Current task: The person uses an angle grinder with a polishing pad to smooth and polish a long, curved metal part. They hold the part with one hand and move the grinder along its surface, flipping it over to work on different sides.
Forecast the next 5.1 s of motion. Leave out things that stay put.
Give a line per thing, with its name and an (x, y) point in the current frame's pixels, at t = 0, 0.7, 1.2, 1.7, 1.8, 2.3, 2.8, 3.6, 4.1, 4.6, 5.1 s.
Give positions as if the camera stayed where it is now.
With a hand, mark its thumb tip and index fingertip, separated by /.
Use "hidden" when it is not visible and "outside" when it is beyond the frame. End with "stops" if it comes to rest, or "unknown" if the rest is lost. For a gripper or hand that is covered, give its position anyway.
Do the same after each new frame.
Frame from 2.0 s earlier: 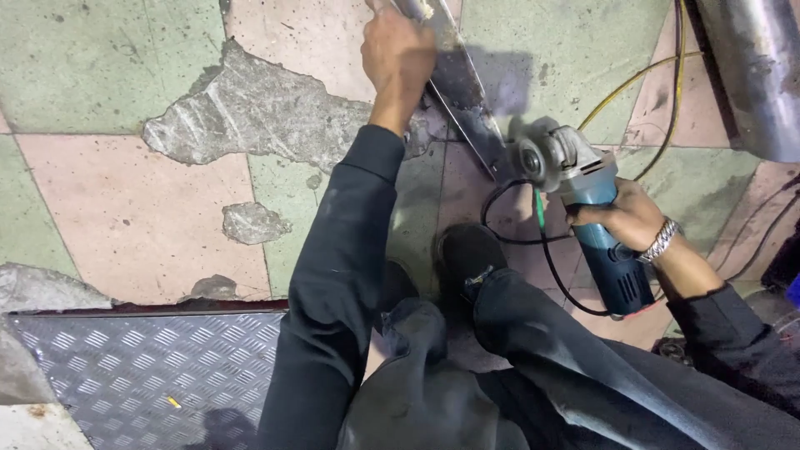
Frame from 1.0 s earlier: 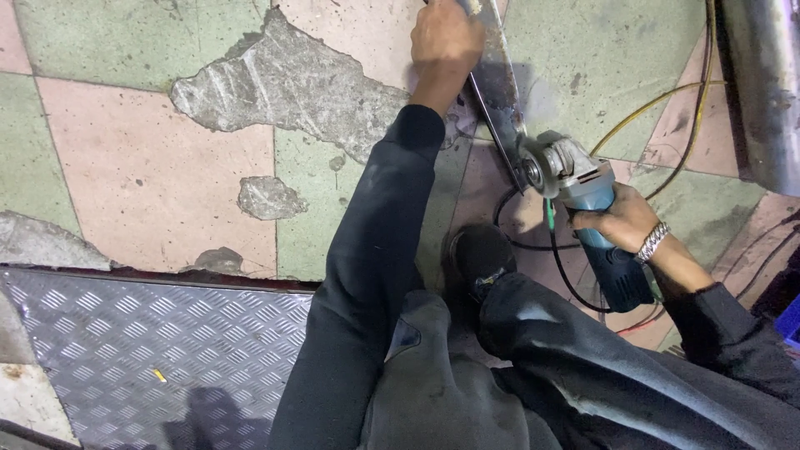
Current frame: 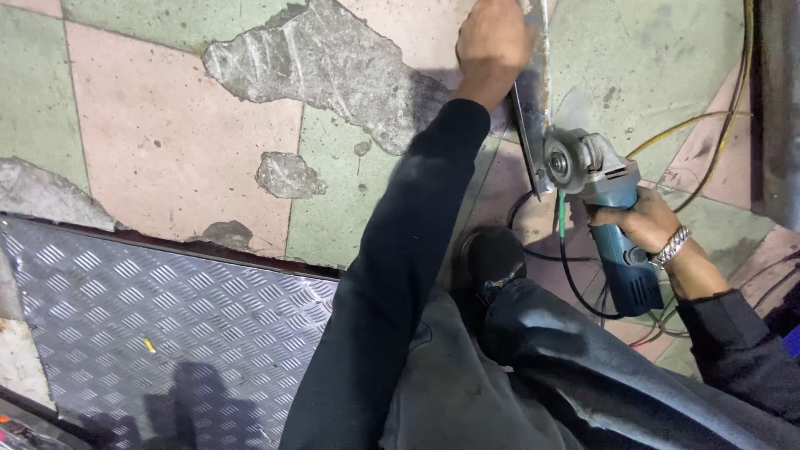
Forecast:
teal angle grinder: (612, 207) (602, 187) (604, 193) (599, 198) (602, 195) (603, 216) (607, 236) (609, 255) (608, 237) (602, 196) (591, 202)
long curved metal part: (532, 69) (528, 78) (530, 82) (531, 77) (531, 77) (529, 79) (534, 82) (536, 85) (535, 89) stops
left hand: (527, 26)/(514, 25) (515, 36)/(511, 34) (514, 38)/(515, 43) (514, 35)/(511, 33) (510, 34)/(513, 36) (502, 39)/(512, 35) (524, 45)/(514, 36) (529, 43)/(516, 32) (523, 55)/(512, 44) (528, 69)/(506, 47) (531, 67)/(509, 43)
right hand: (593, 219)/(598, 206) (582, 199)/(597, 190) (582, 207)/(595, 188) (577, 210)/(584, 195) (581, 207)/(595, 197) (584, 231)/(587, 211) (588, 250)/(598, 243) (590, 271)/(592, 246) (588, 250)/(596, 227) (582, 210)/(598, 191) (570, 214)/(577, 194)

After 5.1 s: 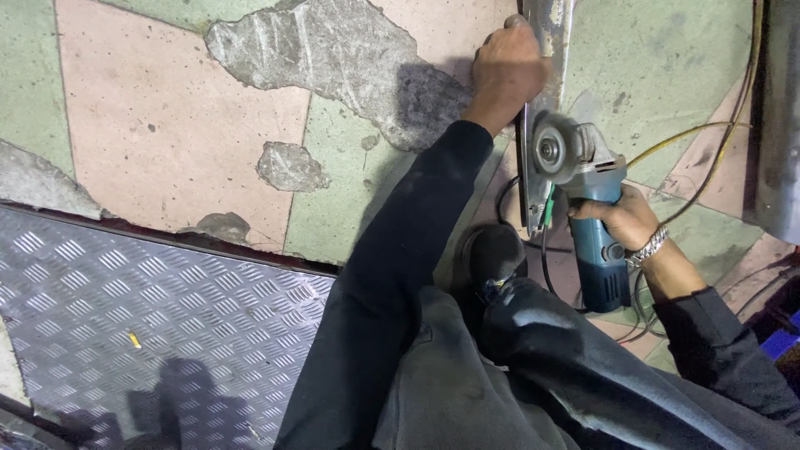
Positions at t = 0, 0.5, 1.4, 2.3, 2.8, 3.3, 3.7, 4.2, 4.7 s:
teal angle grinder: (594, 201) (589, 194) (598, 207) (599, 184) (596, 177) (593, 182) (592, 180) (590, 181) (592, 190)
left hand: (542, 62)/(520, 37) (544, 64)/(516, 31) (547, 63)/(516, 31) (534, 47)/(523, 38) (548, 62)/(521, 36) outside/(525, 26) (525, 13)/(523, 15) (516, 15)/(528, 11) (519, 17)/outside
right hand: (573, 213)/(579, 194) (567, 205)/(573, 190) (577, 219)/(586, 206) (576, 197)/(591, 183) (574, 190)/(581, 176) (571, 194)/(579, 184) (571, 194)/(577, 182) (567, 193)/(570, 181) (572, 204)/(580, 190)

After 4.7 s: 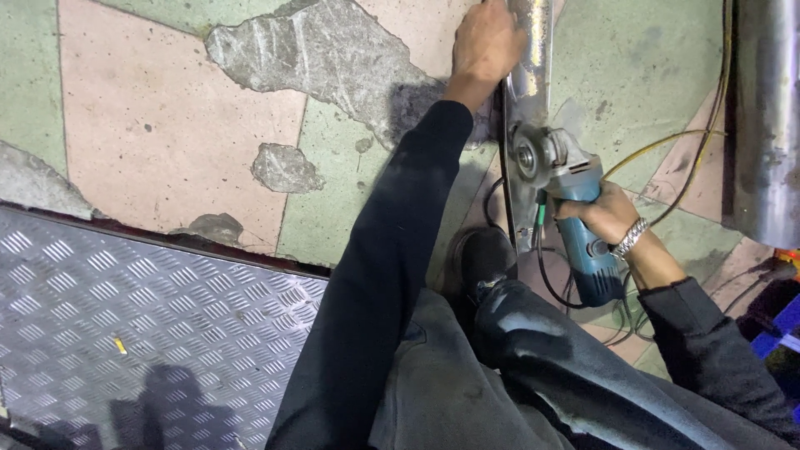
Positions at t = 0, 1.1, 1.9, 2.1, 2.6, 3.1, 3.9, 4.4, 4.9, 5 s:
teal angle grinder: (576, 200) (579, 195) (586, 214) (613, 221) (587, 214) (571, 222) (564, 213) (579, 227) (571, 228) (564, 223)
long curved metal part: (526, 98) (522, 101) (510, 109) (484, 115) (475, 117) (478, 119) stops
left hand: (506, 37)/(511, 14) (507, 34)/(515, 35) (493, 65)/(477, 32) (447, 74)/(439, 63) (449, 100)/(423, 71) (458, 98)/(430, 68) (455, 96)/(425, 62) (463, 94)/(435, 59) (439, 85)/(417, 45) (445, 86)/(426, 51)
right hand: (558, 213)/(565, 200) (559, 209)/(577, 196) (566, 225)/(572, 218) (593, 229)/(594, 218) (565, 224)/(579, 226) (553, 235)/(561, 219) (543, 224)/(553, 209) (562, 240)/(569, 220) (554, 242)/(562, 224) (545, 235)/(559, 216)

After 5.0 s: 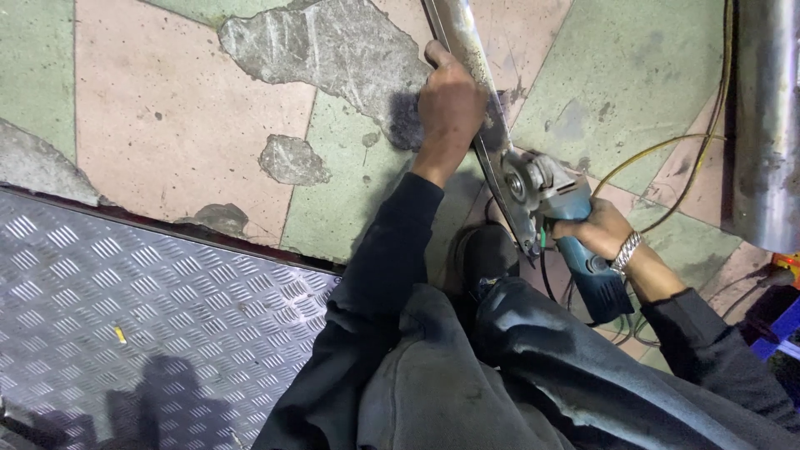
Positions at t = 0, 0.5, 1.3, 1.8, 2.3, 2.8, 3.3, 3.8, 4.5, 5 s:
teal angle grinder: (570, 221) (565, 198) (558, 189) (559, 181) (556, 176) (562, 181) (564, 182) (575, 203) (572, 195) (570, 184)
left hand: (458, 83)/(440, 48) (462, 83)/(434, 42) (456, 81)/(426, 40) (451, 76)/(431, 41) (448, 79)/(430, 38) (459, 84)/(442, 46) (458, 83)/(441, 51) (459, 77)/(431, 48) (466, 86)/(452, 54) (477, 87)/(451, 51)
right hand: (551, 233)/(565, 215) (544, 210)/(554, 190) (534, 201)/(542, 174) (536, 194)/(544, 172) (534, 187)/(542, 168) (539, 194)/(550, 168) (542, 197)/(554, 179) (557, 217)/(560, 203) (552, 205)/(562, 191) (548, 196)/(556, 184)

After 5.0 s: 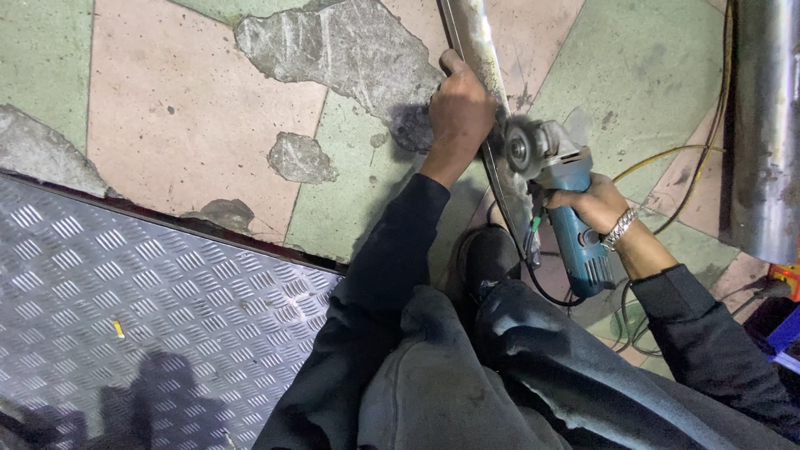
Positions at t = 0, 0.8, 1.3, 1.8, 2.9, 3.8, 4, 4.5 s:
teal angle grinder: (569, 191) (573, 209) (580, 218) (578, 221) (570, 228) (567, 233) (588, 237) (580, 230)
left hand: (480, 94)/(457, 58) (469, 94)/(459, 60) (472, 93)/(458, 63) (482, 96)/(460, 61) (473, 89)/(450, 63) (483, 108)/(459, 76) (481, 113)/(460, 76) (475, 96)/(450, 62)
right hand: (547, 202)/(555, 190) (555, 221)/(556, 205) (564, 230)/(566, 213) (560, 233)/(564, 216) (554, 241)/(556, 227) (552, 248)/(553, 233) (569, 252)/(577, 225) (560, 249)/(576, 211)

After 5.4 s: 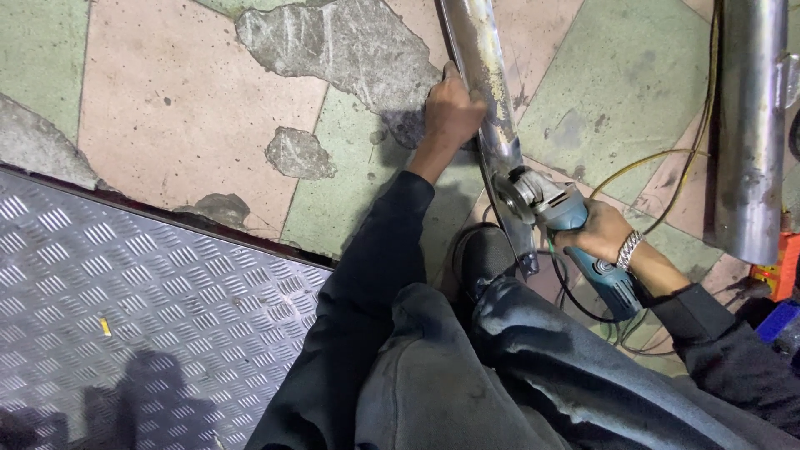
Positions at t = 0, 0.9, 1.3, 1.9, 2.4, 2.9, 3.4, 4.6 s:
teal angle grinder: (571, 224) (577, 230) (564, 221) (556, 235) (571, 240) (581, 239) (574, 241) (567, 230)
long curved metal part: (496, 122) (498, 121) (498, 127) (498, 128) (501, 127) (507, 138) (504, 149) (502, 147)
left hand: (476, 101)/(447, 60) (475, 100)/(449, 62) (479, 94)/(469, 93) (476, 94)/(467, 106) (479, 93)/(469, 96) (489, 127)/(483, 132) (481, 118)/(463, 109) (489, 109)/(478, 112)
right hand: (553, 242)/(567, 213) (561, 249)/(578, 223) (546, 236)/(562, 219) (538, 250)/(548, 230) (549, 254)/(571, 222) (549, 246)/(570, 228) (550, 252)/(569, 233) (543, 240)/(561, 223)

